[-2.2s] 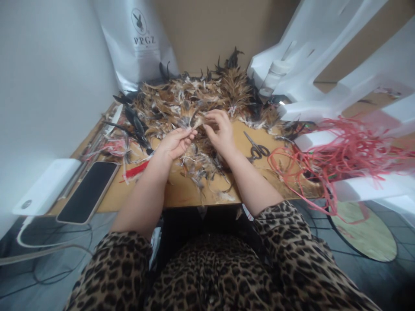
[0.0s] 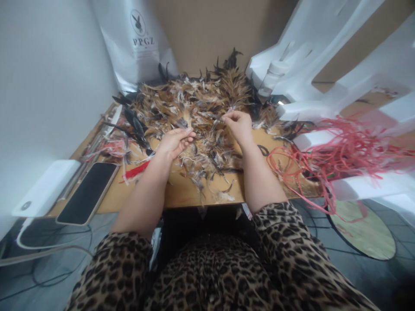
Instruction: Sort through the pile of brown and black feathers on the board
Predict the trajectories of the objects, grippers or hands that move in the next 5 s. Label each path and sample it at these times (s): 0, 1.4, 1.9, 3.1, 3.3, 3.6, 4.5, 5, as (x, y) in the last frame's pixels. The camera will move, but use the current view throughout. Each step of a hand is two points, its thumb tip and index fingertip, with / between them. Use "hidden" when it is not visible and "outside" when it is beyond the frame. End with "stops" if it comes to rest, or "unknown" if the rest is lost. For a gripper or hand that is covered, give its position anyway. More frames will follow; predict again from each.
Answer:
brown and gray feather: (219, 122) (201, 128) (200, 125) (198, 125) (197, 125) hidden hidden hidden
left hand: (193, 130)/(191, 131) (192, 129)/(191, 130) (195, 133)/(197, 132) (197, 133)/(197, 134) (197, 134)/(197, 135) stops
right hand: (223, 119)/(223, 120) (205, 124)/(209, 126) (203, 125)/(206, 127) (200, 126)/(204, 129) (199, 127)/(203, 130) (198, 128)/(203, 131) (199, 131)/(202, 128) (200, 131)/(202, 129)

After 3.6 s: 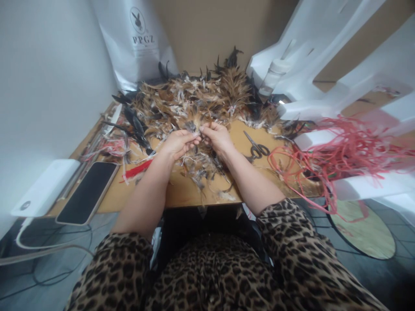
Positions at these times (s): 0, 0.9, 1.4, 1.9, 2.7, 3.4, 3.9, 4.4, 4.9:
bunch of brown feathers: (193, 124) (191, 125) (192, 125) (189, 123) (194, 127) (195, 127) (185, 121) stops
brown feather with pale base: hidden hidden hidden hidden hidden hidden hidden (223, 133) (224, 117)
left hand: (199, 134)/(197, 137) (200, 134)/(200, 136) (200, 134)/(199, 137) (198, 131)/(194, 135) (200, 137)/(198, 142) (200, 138)/(199, 142) (191, 130)/(191, 132) stops
right hand: (199, 127)/(203, 130) (199, 130)/(202, 128) (200, 131)/(202, 129) (199, 127)/(203, 128) (197, 131)/(201, 136) (197, 132)/(200, 136) (224, 127)/(222, 128) (218, 136)/(225, 138) (228, 120)/(228, 126)

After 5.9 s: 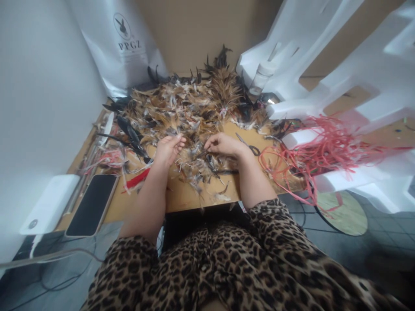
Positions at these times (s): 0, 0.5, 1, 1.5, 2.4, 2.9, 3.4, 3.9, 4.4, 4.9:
bunch of brown feathers: (175, 129) (179, 132) (184, 135) (182, 133) (177, 128) (183, 130) (187, 134) (180, 131) stops
dark brown feather: (203, 149) (199, 145) (199, 146) (201, 146) (201, 128) (192, 134) (192, 135) hidden hidden hidden
left hand: (182, 135)/(182, 137) (187, 141)/(188, 142) (190, 145)/(191, 148) (188, 143)/(189, 145) (184, 136)/(183, 138) (191, 138)/(191, 140) (194, 145)/(193, 148) (187, 139)/(187, 141) stops
right hand: (208, 150)/(204, 150) (207, 146)/(205, 146) (206, 150)/(205, 150) (210, 148)/(209, 147) (206, 129)/(207, 130) (194, 136)/(198, 140) (193, 138)/(196, 141) (201, 146)/(197, 146) (200, 146)/(201, 148) (200, 140)/(199, 141)

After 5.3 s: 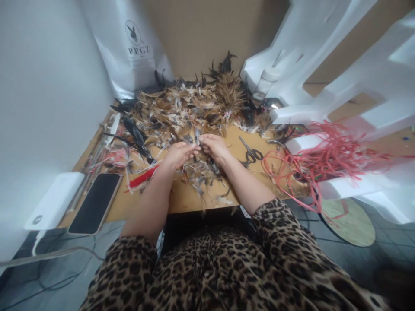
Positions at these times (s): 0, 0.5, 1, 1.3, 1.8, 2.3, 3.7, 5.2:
bunch of brown feathers: (189, 136) (189, 136) (190, 136) (189, 134) (180, 131) (181, 130) (186, 133) (188, 134)
brown feather with gray down: hidden hidden hidden hidden (194, 161) (202, 133) (195, 133) (198, 133)
left hand: (196, 146)/(196, 148) (197, 146)/(197, 148) (197, 146)/(195, 148) (195, 143)/(192, 146) (188, 138)/(185, 141) (188, 138)/(187, 140) (195, 141)/(195, 143) (195, 142)/(194, 146)
right hand: (199, 139)/(199, 139) (197, 138)/(198, 140) (196, 140)/(197, 142) (196, 140)/(197, 142) (198, 165)/(194, 160) (207, 129)/(209, 129) (198, 138)/(200, 141) (195, 141)/(199, 143)

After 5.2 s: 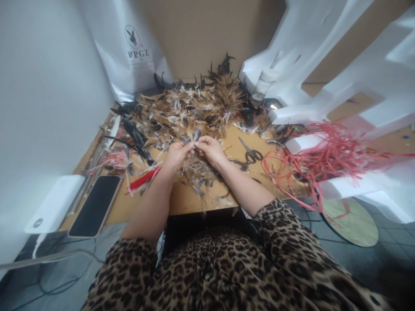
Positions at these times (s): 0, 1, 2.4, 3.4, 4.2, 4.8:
left hand: (195, 144)/(194, 148) (195, 145)/(193, 148) (199, 152)/(198, 154) (188, 139)/(188, 141) (193, 143)/(192, 146) (199, 150)/(198, 153)
right hand: (194, 143)/(199, 144) (195, 143)/(196, 141) (192, 148)/(196, 147) (208, 148)/(206, 145) (207, 146)/(205, 147) (207, 145)/(205, 146)

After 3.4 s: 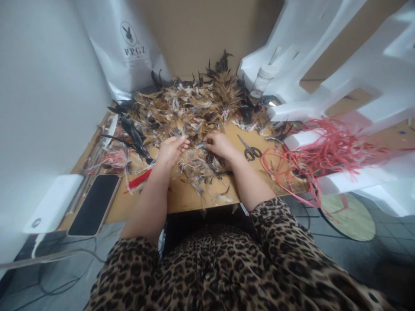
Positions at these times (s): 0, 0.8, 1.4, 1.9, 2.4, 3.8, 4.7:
bunch of brown feathers: (180, 130) (183, 133) (187, 138) (182, 133) (187, 138) (185, 133) (194, 137)
pale brown feather: (201, 145) (196, 145) (198, 146) (197, 143) (199, 148) (194, 134) (199, 138)
left hand: (186, 137)/(187, 139) (191, 141)/(190, 144) (197, 148)/(197, 151) (189, 142)/(190, 142) (195, 149)/(194, 152) (193, 141)/(192, 142) (199, 146)/(198, 147)
right hand: (206, 146)/(204, 143) (205, 143)/(203, 145) (206, 143)/(204, 144) (206, 143)/(204, 144) (205, 146)/(204, 147) (196, 138)/(200, 141) (196, 145)/(203, 146)

